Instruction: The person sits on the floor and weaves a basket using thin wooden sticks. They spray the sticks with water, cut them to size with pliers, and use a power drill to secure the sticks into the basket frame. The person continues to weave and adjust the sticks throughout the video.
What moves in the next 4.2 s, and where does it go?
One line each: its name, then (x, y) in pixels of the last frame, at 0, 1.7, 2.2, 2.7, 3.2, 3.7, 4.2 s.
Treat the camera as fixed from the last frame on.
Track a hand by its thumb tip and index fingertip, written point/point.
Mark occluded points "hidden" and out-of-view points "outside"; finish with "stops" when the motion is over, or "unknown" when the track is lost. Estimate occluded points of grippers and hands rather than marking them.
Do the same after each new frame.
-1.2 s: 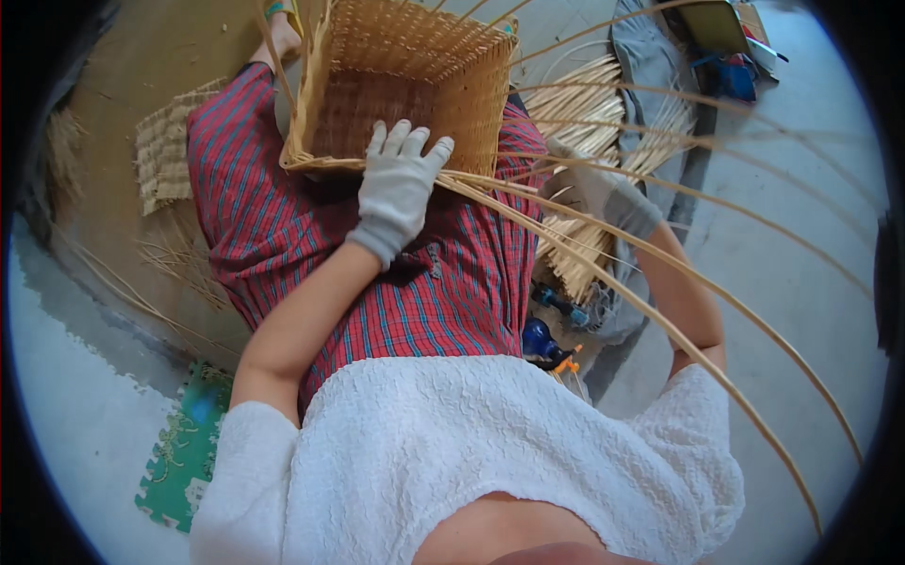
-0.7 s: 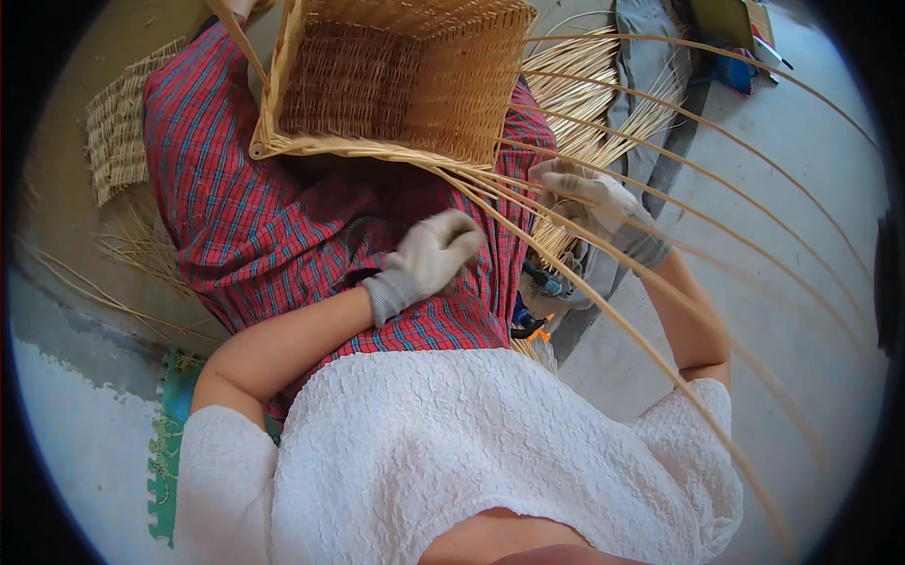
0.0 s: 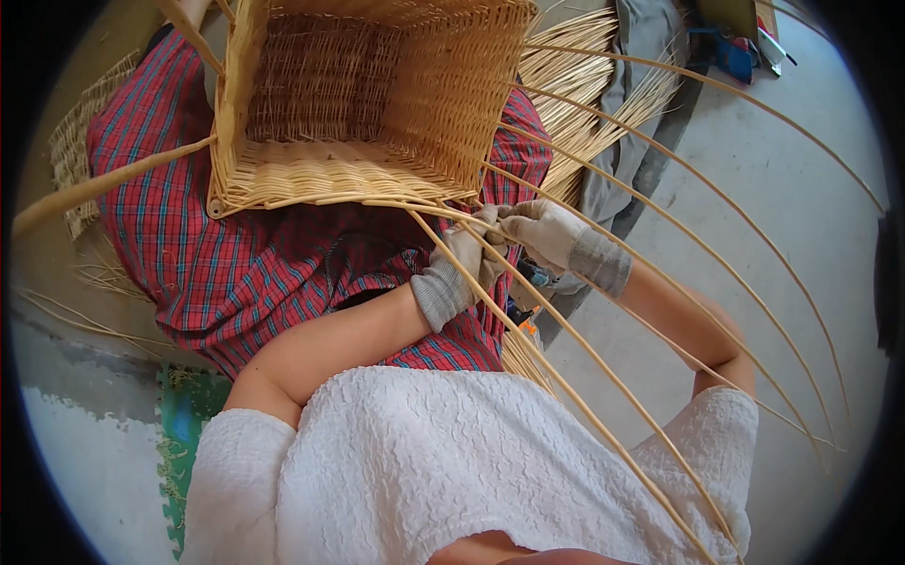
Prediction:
square woven wicker basket: (361, 102) (366, 99) (384, 22) (390, 23) (392, 35) (377, 29) (380, 30)
left hand: (495, 201)/(511, 216) (404, 218)/(412, 188) (392, 99)/(383, 90) (442, 96)/(427, 72) (423, 92)/(405, 80) (435, 109)/(424, 86) (434, 110)/(425, 90)
right hand: (500, 222)/(492, 228) (520, 198)/(518, 188) (551, 63)/(548, 62) (509, 60)/(503, 68) (493, 70)/(485, 76) (501, 87)/(496, 84) (489, 119)/(472, 127)

